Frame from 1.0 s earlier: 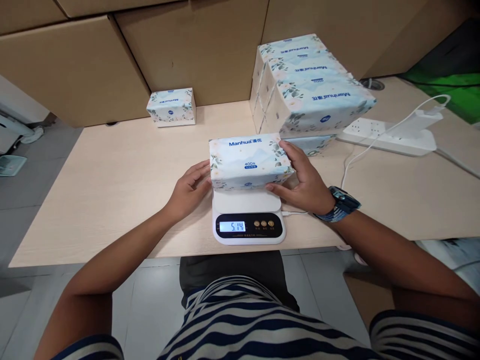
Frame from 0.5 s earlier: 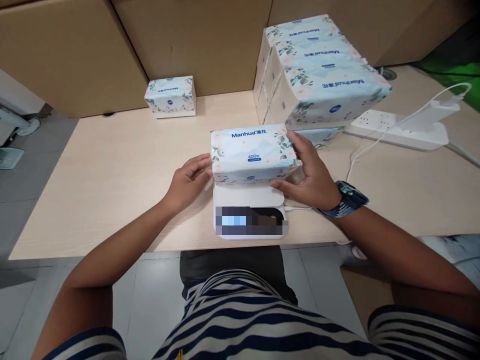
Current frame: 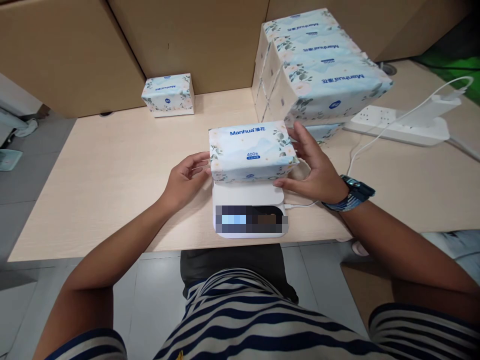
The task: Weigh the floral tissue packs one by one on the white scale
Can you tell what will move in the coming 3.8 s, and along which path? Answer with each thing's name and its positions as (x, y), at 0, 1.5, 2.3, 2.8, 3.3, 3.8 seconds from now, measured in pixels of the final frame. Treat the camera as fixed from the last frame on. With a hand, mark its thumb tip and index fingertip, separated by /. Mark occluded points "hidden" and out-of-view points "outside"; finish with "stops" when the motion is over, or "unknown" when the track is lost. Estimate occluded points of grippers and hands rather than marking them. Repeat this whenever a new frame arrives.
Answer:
left hand: (212, 170)/(211, 155) (211, 175)/(209, 152) (211, 174)/(208, 154) (213, 175)/(210, 156) (211, 178)/(211, 154) (202, 175)/(208, 145)
right hand: (271, 190)/(291, 119) (276, 169)/(274, 141) (281, 169)/(279, 137) (278, 171)/(276, 141) (277, 171)/(275, 140) (280, 168)/(281, 133)

